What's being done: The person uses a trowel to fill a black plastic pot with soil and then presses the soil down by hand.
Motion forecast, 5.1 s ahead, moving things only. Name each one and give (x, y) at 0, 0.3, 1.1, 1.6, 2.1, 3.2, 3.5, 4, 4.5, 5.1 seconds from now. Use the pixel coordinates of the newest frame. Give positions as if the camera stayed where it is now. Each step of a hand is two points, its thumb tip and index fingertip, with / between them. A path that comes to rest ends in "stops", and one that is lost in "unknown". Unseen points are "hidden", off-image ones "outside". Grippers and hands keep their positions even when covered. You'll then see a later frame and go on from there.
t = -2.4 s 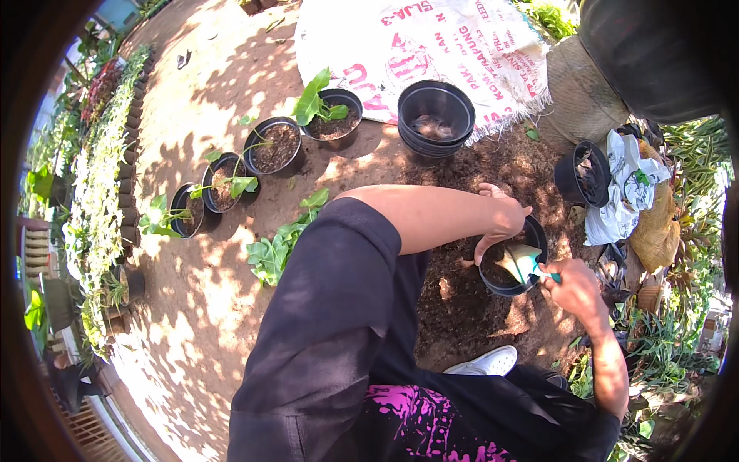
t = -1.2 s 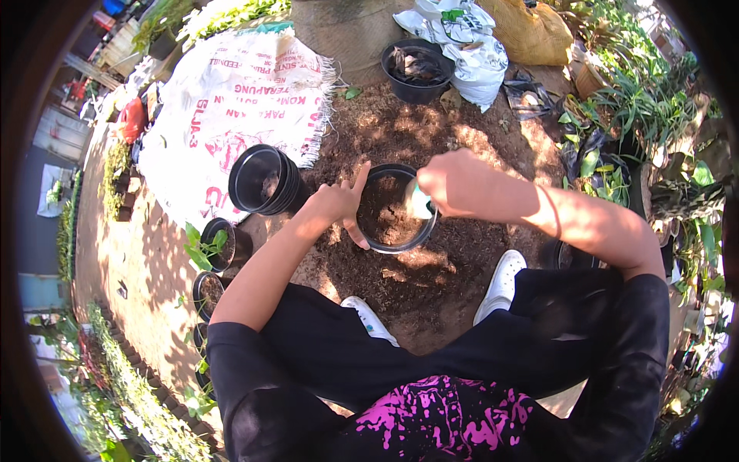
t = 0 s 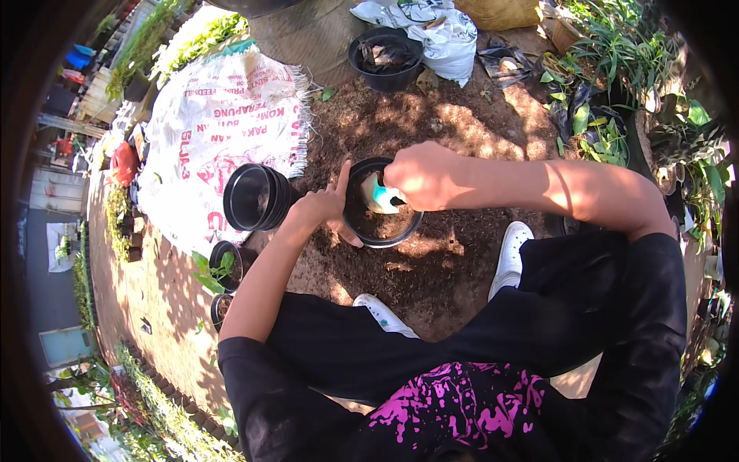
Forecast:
small garden trowel with teal handle: (382, 194) (395, 189) (394, 194) (398, 194) (405, 201) (399, 203) (396, 204) (391, 210) (386, 207) (394, 208)
right hand: (409, 193)/(406, 188) (416, 190)/(412, 186) (418, 194)/(413, 192) (424, 196)/(419, 194) (422, 192)/(422, 189) (420, 189)/(421, 188) (422, 199)/(424, 196) (422, 221)/(426, 215) (418, 214)/(425, 209) (420, 221)/(424, 218)

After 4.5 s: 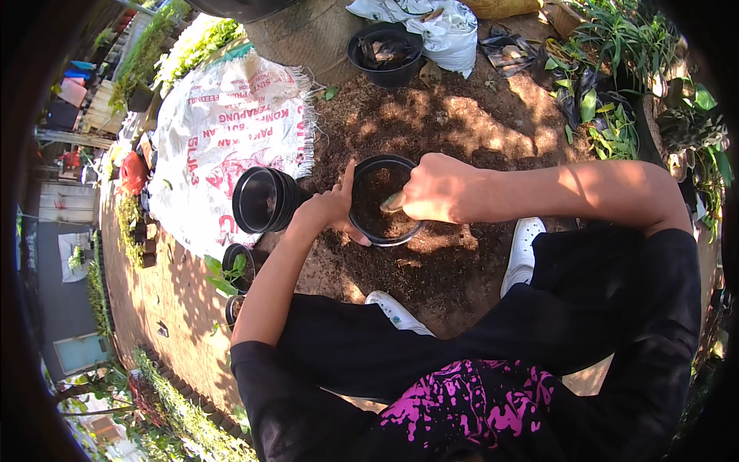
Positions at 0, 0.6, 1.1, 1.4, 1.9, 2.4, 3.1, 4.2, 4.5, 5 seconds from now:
small garden trowel with teal handle: (394, 203) (401, 204) (410, 214) (404, 214) (413, 188) (397, 202) (411, 193) (416, 188) (407, 185) (405, 191)
left hand: (362, 249)/(347, 163) (364, 246)/(350, 160) (366, 242)/(353, 158) (366, 248)/(352, 162) (369, 246)/(355, 159) (373, 242)/(358, 156) (370, 242)/(359, 155) (381, 231)/(369, 150) (391, 225)/(377, 147) (375, 241)/(359, 158)
right hand: (427, 209)/(433, 204) (429, 216)/(433, 213) (436, 239)/(441, 235) (443, 226)/(429, 220) (444, 185)/(438, 179) (438, 199)/(433, 195) (443, 196)/(432, 192) (447, 182)/(442, 175) (434, 173)/(423, 166) (426, 181)/(417, 173)

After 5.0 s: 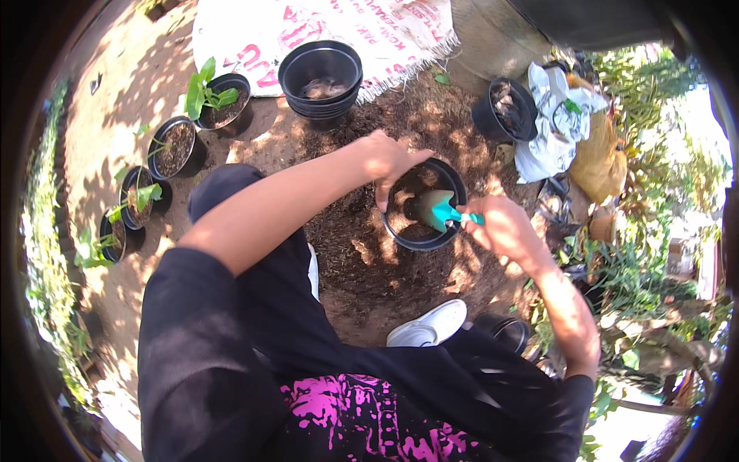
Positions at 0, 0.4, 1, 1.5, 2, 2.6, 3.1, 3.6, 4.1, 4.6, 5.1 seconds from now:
left hand: (373, 215)/(427, 147) (367, 240)/(379, 152) (369, 233)/(393, 148) (366, 239)/(386, 148) (367, 238)/(386, 147) (375, 244)/(393, 148) (375, 244)/(391, 147) (361, 217)/(413, 142) (363, 222)/(421, 149) (369, 231)/(414, 150) (367, 225)/(415, 152)
right hand: (467, 224)/(466, 211) (472, 228)/(467, 215) (468, 233)/(464, 225) (478, 230)/(476, 224) (465, 241)/(465, 237) (476, 230)/(468, 217) (465, 233)/(460, 224) (463, 235)/(460, 230) (477, 221)/(472, 211) (471, 218)/(466, 207) (472, 226)/(470, 216)

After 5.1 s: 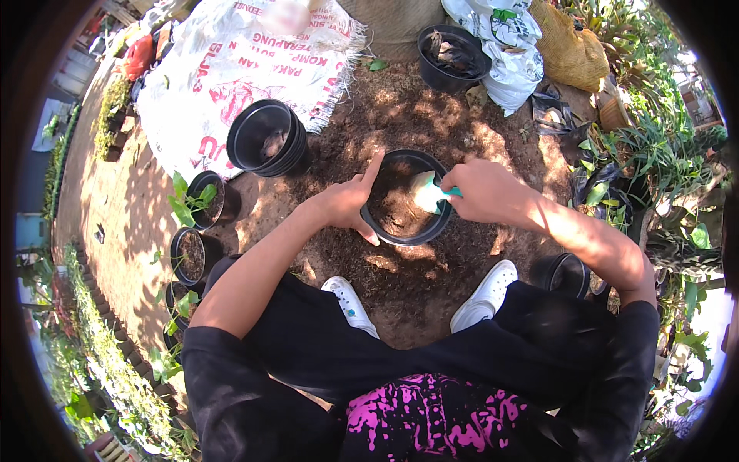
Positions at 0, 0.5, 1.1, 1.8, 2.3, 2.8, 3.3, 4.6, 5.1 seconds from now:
small garden trowel with teal handle: (431, 193) (434, 193) (415, 199) (434, 196) (417, 189) (412, 195) (410, 196) (425, 197) (428, 204)
right hand: (457, 196)/(453, 186) (461, 193)/(457, 184) (443, 200)/(438, 194) (456, 193)/(453, 186) (441, 187)/(437, 181) (437, 194)/(435, 188) (443, 200)/(435, 190) (458, 206)/(463, 202) (454, 215)/(456, 207)

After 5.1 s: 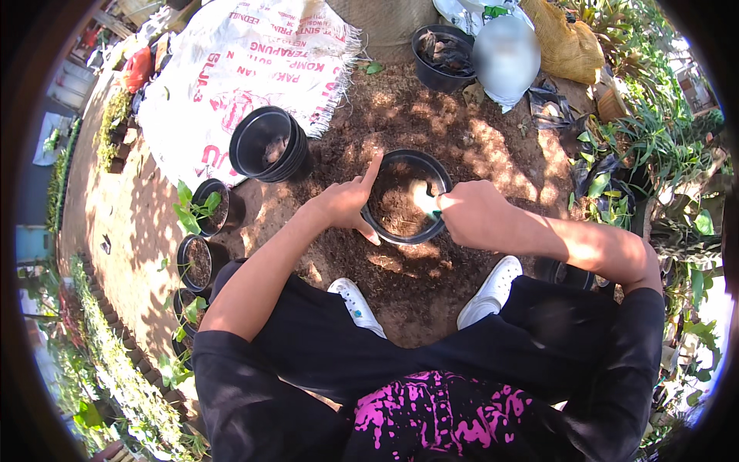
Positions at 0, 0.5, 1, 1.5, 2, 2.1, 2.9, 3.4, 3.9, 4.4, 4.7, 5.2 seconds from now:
small garden trowel with teal handle: (426, 201) (416, 202) (389, 222) (427, 193) (418, 209) (422, 202) (425, 188) (430, 202) (432, 190) (438, 206) (439, 198) (437, 199)
right hand: (453, 211)/(455, 202) (437, 212)/(429, 209) (410, 278)/(398, 261) (452, 201)/(438, 193) (448, 218)/(451, 219) (445, 208)/(448, 210) (453, 207)/(447, 201) (460, 206)/(456, 196) (463, 195)/(460, 191) (463, 198)/(467, 204) (459, 192)/(467, 204) (458, 206)/(452, 193)

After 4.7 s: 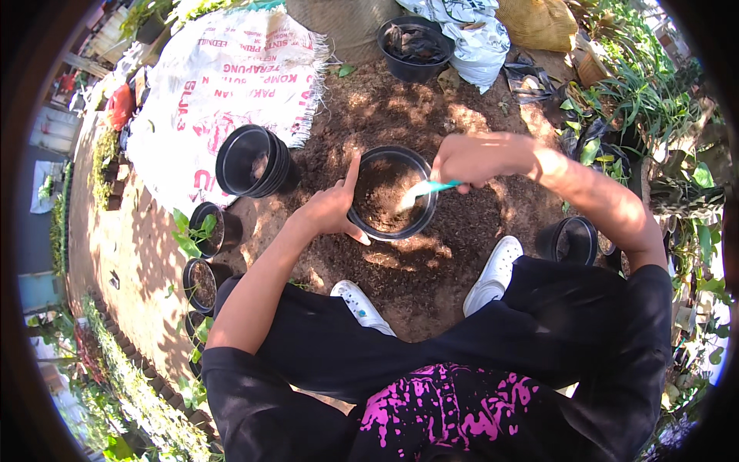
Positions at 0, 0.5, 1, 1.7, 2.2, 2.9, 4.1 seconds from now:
small garden trowel with teal handle: (421, 189) (419, 190) (408, 185) (414, 186) (414, 194) (390, 185) (393, 173)
right hand: (441, 180)/(451, 191) (440, 194)/(434, 182) (439, 187)/(432, 177) (442, 185)/(438, 178) (435, 197)/(427, 197) (411, 189)/(400, 177) (418, 174)/(420, 177)

